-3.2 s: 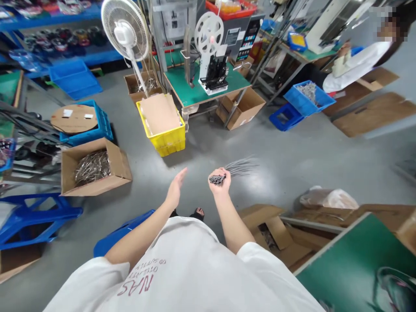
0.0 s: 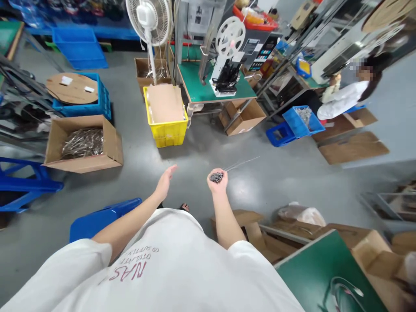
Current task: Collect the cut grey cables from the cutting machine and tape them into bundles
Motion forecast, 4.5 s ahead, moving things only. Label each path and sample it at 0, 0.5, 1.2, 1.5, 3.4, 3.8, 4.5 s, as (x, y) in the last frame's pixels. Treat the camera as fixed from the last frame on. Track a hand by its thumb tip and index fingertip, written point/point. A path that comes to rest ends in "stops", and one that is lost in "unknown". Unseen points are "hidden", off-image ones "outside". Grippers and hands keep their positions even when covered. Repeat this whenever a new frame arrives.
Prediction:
bundle of grey cables: (217, 178) (177, 187) (255, 154) (230, 160) hidden (166, 196) (254, 149)
left hand: (169, 170)/(176, 167) (145, 175)/(153, 174) (190, 149)/(198, 144) (185, 151)/(191, 145) (158, 185)/(164, 180) (147, 183)/(154, 180) (189, 164)/(197, 155)
right hand: (221, 170)/(223, 173) (210, 171)/(213, 170) (209, 157)/(211, 158) (216, 161)/(218, 163) unknown

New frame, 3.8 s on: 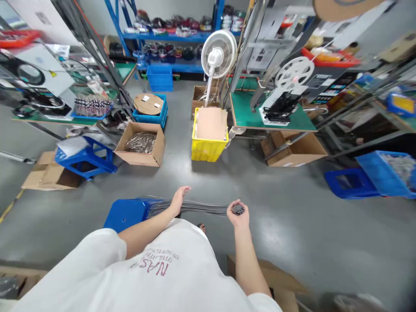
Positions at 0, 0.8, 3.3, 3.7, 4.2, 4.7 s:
bundle of grey cables: (195, 207) (317, 190) outside outside outside outside
left hand: (184, 189)/(189, 187) (231, 183)/(239, 177) outside outside outside outside
right hand: (240, 203)/(243, 203) (241, 194)/(241, 196) outside outside outside outside

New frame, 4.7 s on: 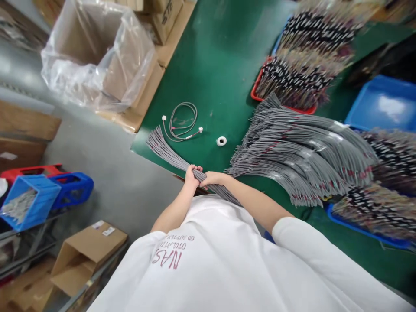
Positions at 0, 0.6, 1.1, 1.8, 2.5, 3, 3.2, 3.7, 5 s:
small roll of clear tape: (222, 141) (198, 160) (180, 174) (195, 183) (196, 184) (185, 180) (192, 182) (192, 182) (188, 185)
left hand: (198, 160)/(200, 161) (237, 143)/(236, 135) (179, 171)/(177, 167) (189, 181)/(192, 182) (191, 181)/(192, 181) (178, 176)/(179, 176) (187, 180)/(187, 181) (187, 179)/(188, 179) (180, 178)/(182, 177)
right hand: (201, 185)/(203, 186) (204, 184)/(204, 180) (204, 180)/(202, 178) (199, 187)/(200, 187) (198, 188)/(198, 188) (198, 188)/(198, 187) (198, 188)/(199, 187) (197, 188)/(198, 189) (197, 186)/(195, 183)

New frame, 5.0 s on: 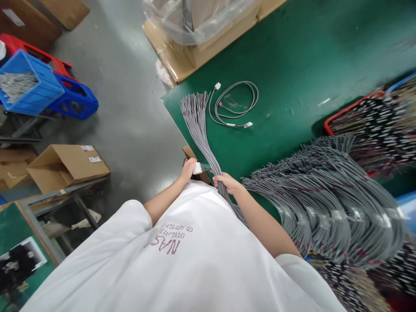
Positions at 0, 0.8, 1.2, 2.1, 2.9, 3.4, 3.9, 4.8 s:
bundle of grey cables: (217, 172) (211, 168) (210, 169) (207, 154) (213, 164) hidden hidden (214, 163)
small roll of clear tape: (197, 168) (196, 168) (199, 170) hidden (205, 164) (223, 162) (215, 163) (200, 164)
left hand: (199, 160)/(199, 160) (199, 161)/(200, 161) (203, 163)/(204, 164) (222, 159)/(221, 158) (205, 168)/(204, 162) (227, 163)/(224, 154) (208, 162)/(209, 155) (203, 167)/(205, 156)
right hand: (213, 179)/(211, 174) (205, 174)/(204, 173) (204, 175)/(205, 175) (202, 175)/(202, 172) (207, 174)/(209, 175) unknown

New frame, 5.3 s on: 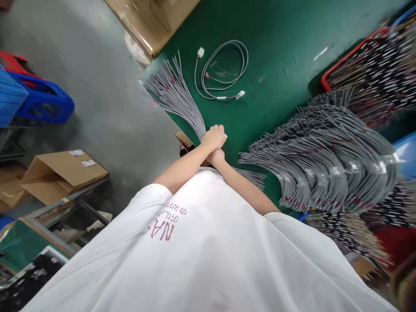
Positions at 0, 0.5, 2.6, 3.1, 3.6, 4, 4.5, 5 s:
bundle of grey cables: (207, 142) (205, 142) (205, 141) (206, 137) (200, 137) (200, 133) (206, 137) (214, 135)
small roll of clear tape: (205, 143) (213, 139) (217, 142) (195, 146) (203, 142) (207, 139) (214, 135) hidden
left hand: (225, 135)/(224, 129) (198, 139)/(199, 130) (208, 146)/(210, 131) (195, 142)/(197, 139) (225, 127)/(225, 129) (221, 131)/(219, 129) (210, 140)/(211, 126) unknown

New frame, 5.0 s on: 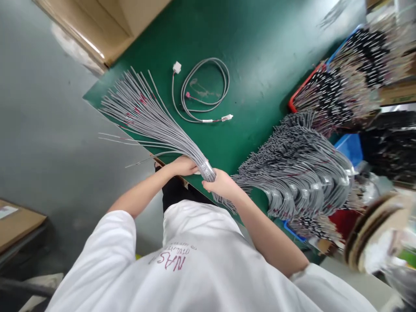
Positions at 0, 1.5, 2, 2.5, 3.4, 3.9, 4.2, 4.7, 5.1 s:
bundle of grey cables: (207, 171) (212, 183) (212, 187) outside outside outside outside outside outside
right hand: (205, 185)/(207, 182) (214, 194)/(211, 186) (208, 202)/(206, 193) outside/(213, 311) outside outside outside outside outside

